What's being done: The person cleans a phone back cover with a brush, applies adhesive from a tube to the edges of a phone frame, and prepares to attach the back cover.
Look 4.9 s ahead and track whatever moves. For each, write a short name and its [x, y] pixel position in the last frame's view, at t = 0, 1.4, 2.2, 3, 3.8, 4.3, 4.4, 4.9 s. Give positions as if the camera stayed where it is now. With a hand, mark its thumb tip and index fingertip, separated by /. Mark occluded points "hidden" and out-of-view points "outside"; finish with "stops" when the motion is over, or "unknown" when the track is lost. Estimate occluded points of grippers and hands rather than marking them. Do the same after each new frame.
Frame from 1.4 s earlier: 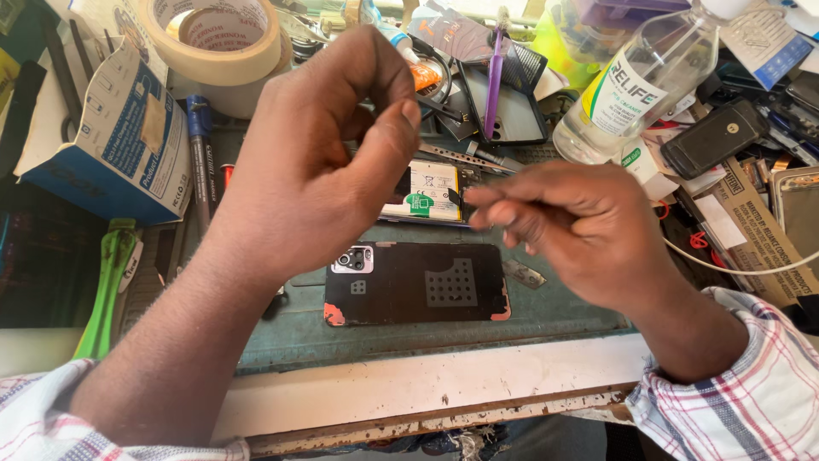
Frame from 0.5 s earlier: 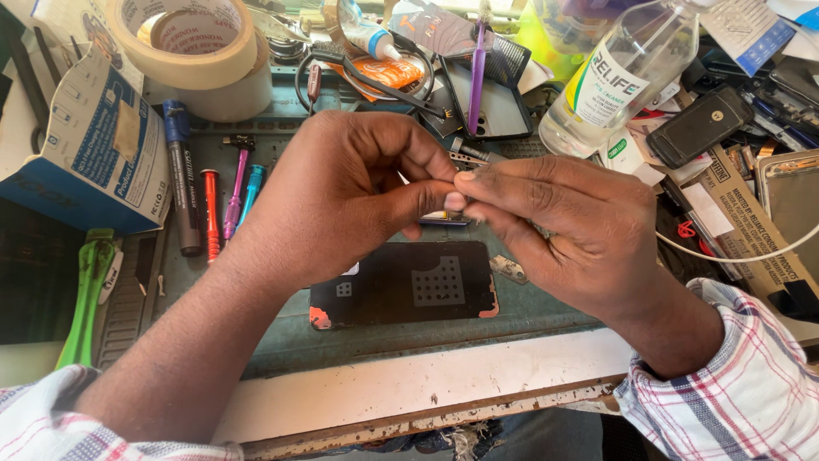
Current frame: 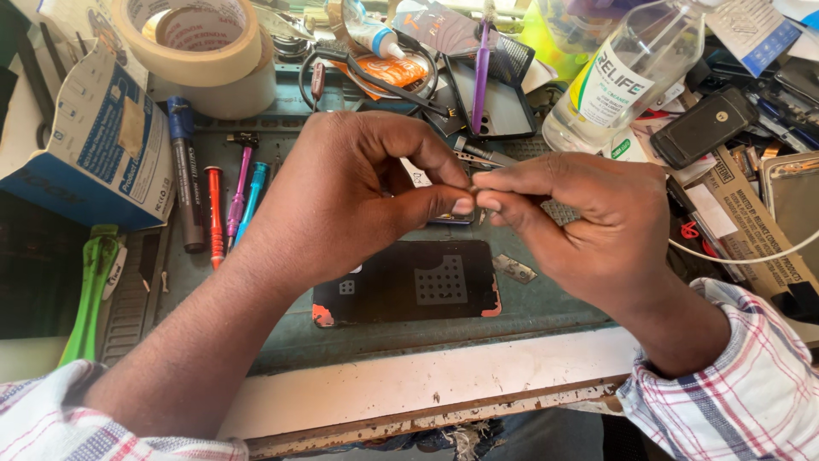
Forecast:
black phone back cover: [407, 284] [407, 284] [407, 284] [407, 284] [417, 250] [447, 166] [445, 149] [473, 109]
left hand: [458, 200]/[457, 187] [468, 209]/[434, 211] [461, 269]/[401, 267] [412, 175]/[411, 152] [348, 283]/[332, 236] [364, 150]/[344, 147] [368, 129]/[361, 128] [362, 122]/[387, 113]
right hand: [488, 199]/[485, 173] [531, 176]/[523, 187] [553, 226]/[505, 232] [462, 237]/[480, 230] [477, 270]/[490, 236] [530, 167]/[510, 174] [538, 156]/[520, 163] [562, 115]/[551, 138]

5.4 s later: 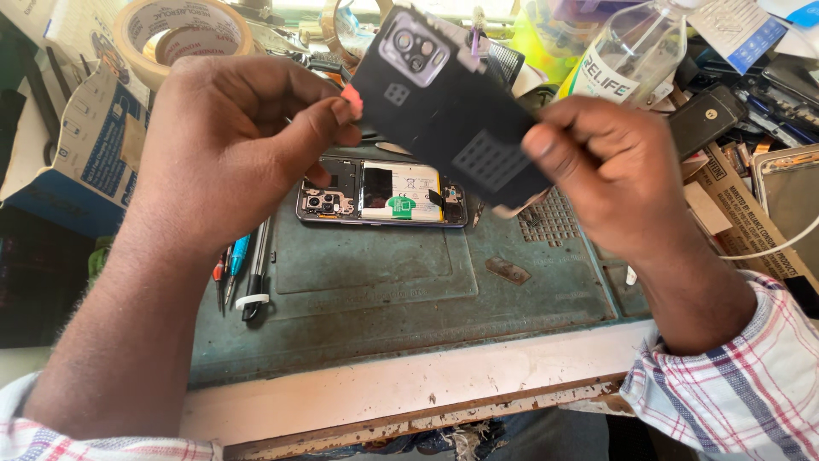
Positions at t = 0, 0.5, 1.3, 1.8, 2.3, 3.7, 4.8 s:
black phone back cover: [454, 115] [429, 142] [395, 242] [373, 299] [368, 319] [424, 327] [424, 327]
small razor blade: [508, 270] [508, 270] [508, 270] [500, 274] [485, 244] [475, 285] [475, 281]
left hand: [346, 103]/[347, 110] [327, 88]/[351, 99] [408, 171]/[406, 182] [427, 259]/[412, 247] [409, 292]/[433, 274] [413, 310]/[367, 276] [404, 392]/[461, 316]
right hand: [532, 140]/[521, 149] [493, 197]/[483, 188] [521, 169]/[499, 164] [515, 284]/[492, 265] [504, 247]/[484, 235] [481, 281]/[475, 281] [488, 284]/[479, 273]

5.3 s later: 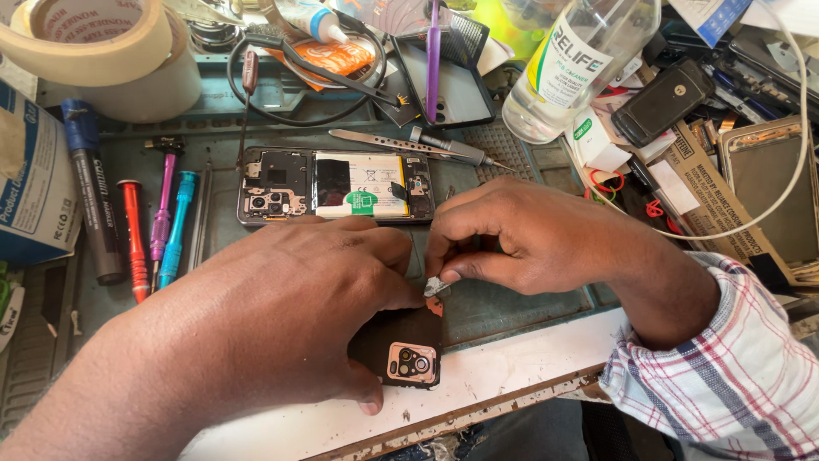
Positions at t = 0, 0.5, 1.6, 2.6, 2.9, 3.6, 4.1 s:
small razor blade: [435, 286] [440, 289] [444, 287] [443, 293] stops
left hand: [370, 409]/[421, 335] [364, 403]/[419, 335] [366, 404]/[418, 331] [364, 392]/[414, 330] [358, 386]/[416, 333] [360, 392]/[410, 328] [361, 396]/[409, 334]
right hand: [450, 282]/[442, 273] [450, 282]/[444, 275] [455, 283]/[457, 277] [457, 289]/[456, 284] [455, 288]/[451, 286] [450, 295]/[441, 295] [451, 293]/[443, 290]

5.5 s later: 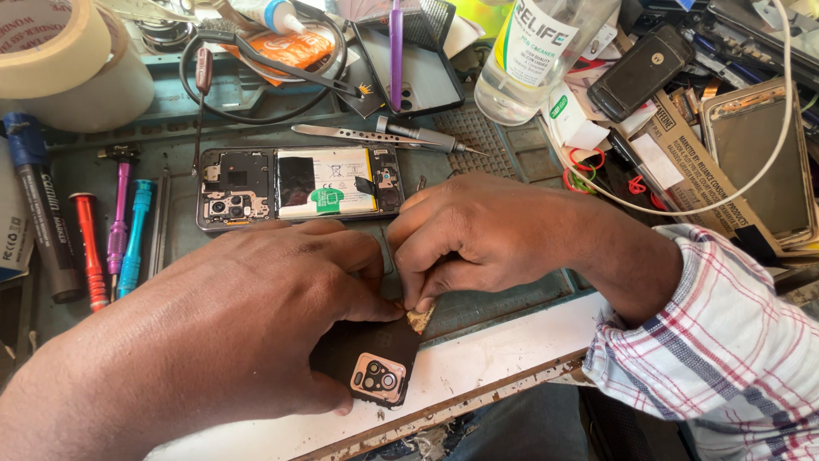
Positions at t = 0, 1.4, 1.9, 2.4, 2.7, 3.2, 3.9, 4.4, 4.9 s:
black phone back cover: [353, 348] [353, 348] [353, 348] [353, 348] [346, 341] [340, 324] stops
small razor blade: [421, 316] [417, 306] [420, 309] [441, 282] [497, 276] [482, 277] stops
perforated metal tweezers: [362, 136] [362, 136] [362, 136] [362, 136] [362, 136] [362, 136] [420, 124] [405, 188] [422, 219]
left hand: [333, 381]/[385, 328] [332, 389]/[387, 334] [335, 383]/[394, 330] [340, 399]/[403, 344] [341, 408]/[389, 310] [336, 257]/[296, 224] [333, 248]/[311, 204] [351, 218]/[350, 182] [347, 288]/[329, 240]
right hand: [427, 307]/[419, 304] [424, 298]/[422, 288] [423, 306]/[419, 299] [443, 275]/[442, 274] [496, 263]/[493, 270] [456, 145]/[452, 127] [451, 114]/[455, 106] [461, 181]/[470, 144] [458, 178]/[431, 176]

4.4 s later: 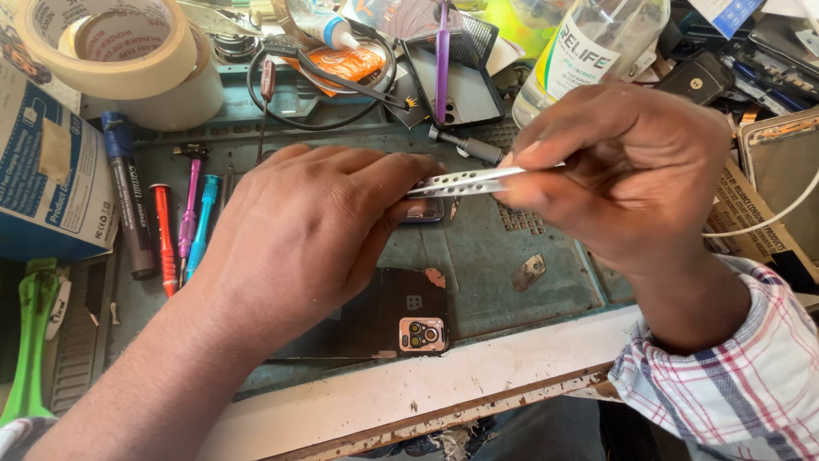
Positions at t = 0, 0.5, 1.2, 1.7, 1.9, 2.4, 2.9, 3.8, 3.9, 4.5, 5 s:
black phone back cover: [361, 316] [361, 316] [361, 316] [361, 316] [361, 316] [361, 316] [361, 316] [361, 316] [361, 316] [387, 303] [388, 290]
perforated metal tweezers: [473, 182] [479, 215] [483, 244] [478, 245] [477, 245] [487, 237] [479, 248] [449, 238] [454, 230] [482, 187] [481, 211]
left hand: [412, 209]/[415, 176] [401, 275]/[385, 230] [387, 383]/[417, 294] [386, 378]/[415, 291] [386, 376]/[410, 290] [386, 378]/[411, 294] [388, 381]/[412, 294] [433, 263]/[417, 249] [423, 254]/[406, 239] [396, 355]/[378, 274] [403, 349]/[404, 254]
right hand: [522, 181]/[533, 146] [515, 179]/[489, 176] [477, 270]/[467, 258] [471, 270]/[471, 256] [472, 270]/[470, 257] [482, 266]/[471, 252] [474, 274]/[470, 262] [455, 262]/[455, 236] [454, 252]/[454, 223] [473, 205]/[451, 178] [476, 230]/[458, 208]

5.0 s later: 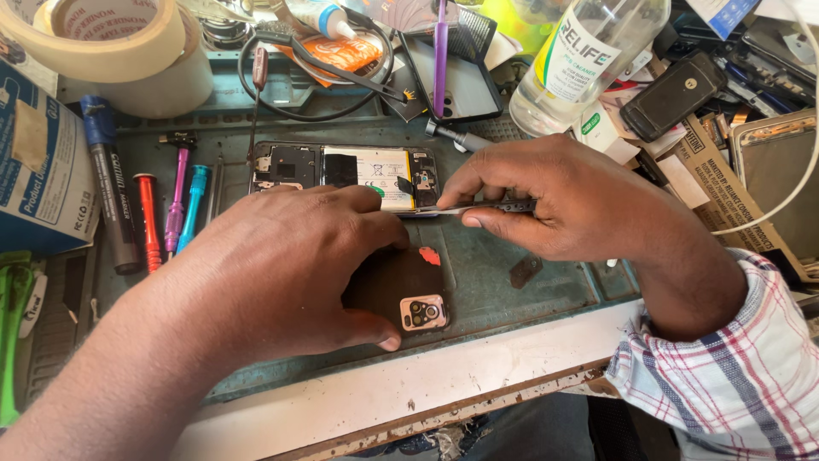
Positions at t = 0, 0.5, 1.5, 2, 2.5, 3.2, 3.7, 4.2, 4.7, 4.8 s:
perforated metal tweezers: [476, 207] [499, 222] [466, 233] [470, 235] [437, 241] [432, 240] [430, 236] [472, 223] [475, 206] [464, 212]
left hand: [393, 350]/[394, 251] [395, 354]/[406, 259] [377, 334]/[394, 278] [383, 344]/[392, 280] [386, 342]/[403, 282] [386, 345]/[400, 280] [382, 338]/[400, 278] [415, 266]/[383, 233] [383, 208]/[358, 205] [374, 208]/[335, 209]
right hand: [469, 227]/[450, 203] [487, 245]/[470, 229] [468, 248]/[469, 234] [465, 254]/[468, 243] [456, 254]/[457, 244] [460, 257]/[458, 245] [455, 253]/[456, 243] [457, 243]/[456, 220] [451, 232]/[444, 201] [454, 235]/[449, 209]

